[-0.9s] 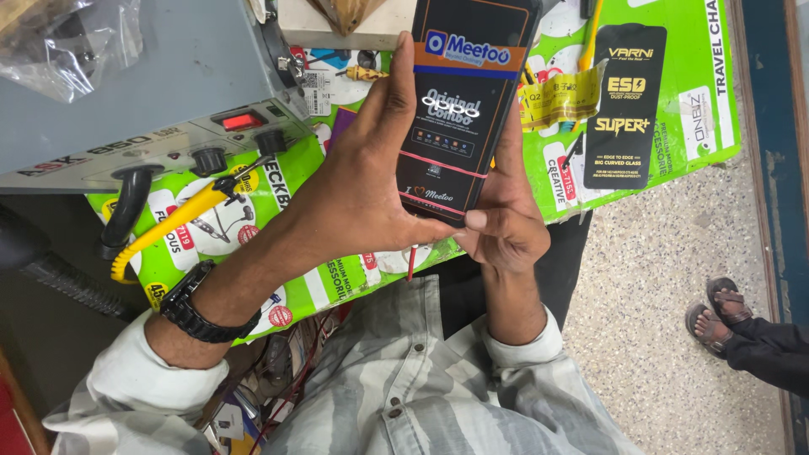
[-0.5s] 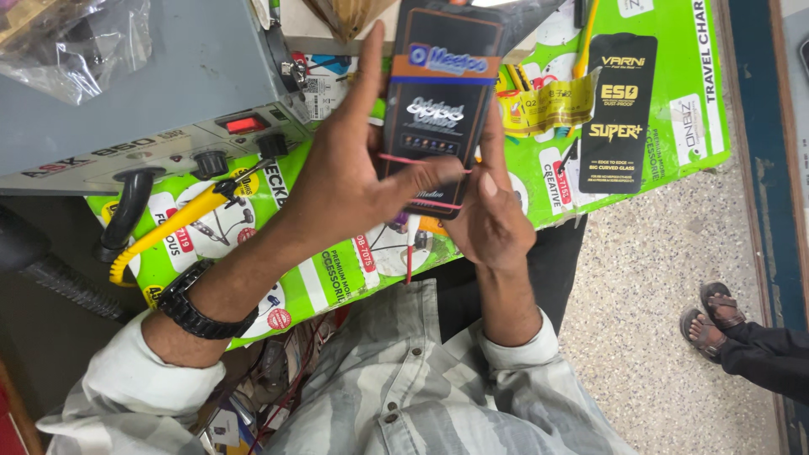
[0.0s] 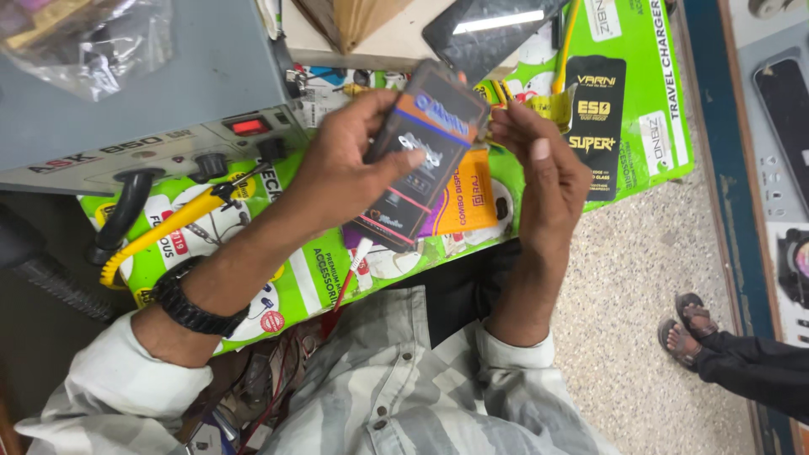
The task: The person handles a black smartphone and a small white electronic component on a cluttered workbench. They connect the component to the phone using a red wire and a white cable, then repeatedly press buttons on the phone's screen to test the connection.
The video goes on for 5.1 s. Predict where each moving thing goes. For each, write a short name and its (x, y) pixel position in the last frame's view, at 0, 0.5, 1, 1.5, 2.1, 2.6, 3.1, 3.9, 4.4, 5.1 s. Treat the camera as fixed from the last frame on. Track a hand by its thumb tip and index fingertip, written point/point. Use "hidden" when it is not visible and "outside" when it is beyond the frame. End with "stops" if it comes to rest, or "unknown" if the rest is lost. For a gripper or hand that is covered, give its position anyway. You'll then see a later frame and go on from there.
black smartphone with Meetoo screen film: (418, 155) (420, 209) (415, 191) (412, 145) (408, 136) (400, 132) (401, 127) (430, 164) (421, 132) (423, 137)
red cable with white plug: (350, 272) (343, 288) (319, 288) (366, 278) (373, 264) (375, 261) (379, 261) (364, 278) (395, 260) (391, 263)
red rubber band: hidden hidden hidden (479, 152) (443, 157) (444, 183) (454, 182) (512, 146) (523, 142) (523, 145)
left hand: (419, 157)/(417, 111) (431, 218)/(427, 158) (423, 195)/(431, 164) (401, 104)/(426, 87) (432, 164)/(428, 151) (416, 153)/(416, 146) (419, 150)/(418, 146) (438, 175)/(400, 45) (407, 128)/(391, 45) (404, 133)/(392, 52)
right hand: (533, 143)/(510, 106) (602, 11)/(584, 2) (459, 134)/(466, 118) (476, 143)/(488, 145) (448, 161)/(453, 157) (474, 187)/(463, 205) (482, 203)/(464, 227) (487, 172)/(506, 69) (508, 130)/(518, 77) (516, 133)/(516, 85)

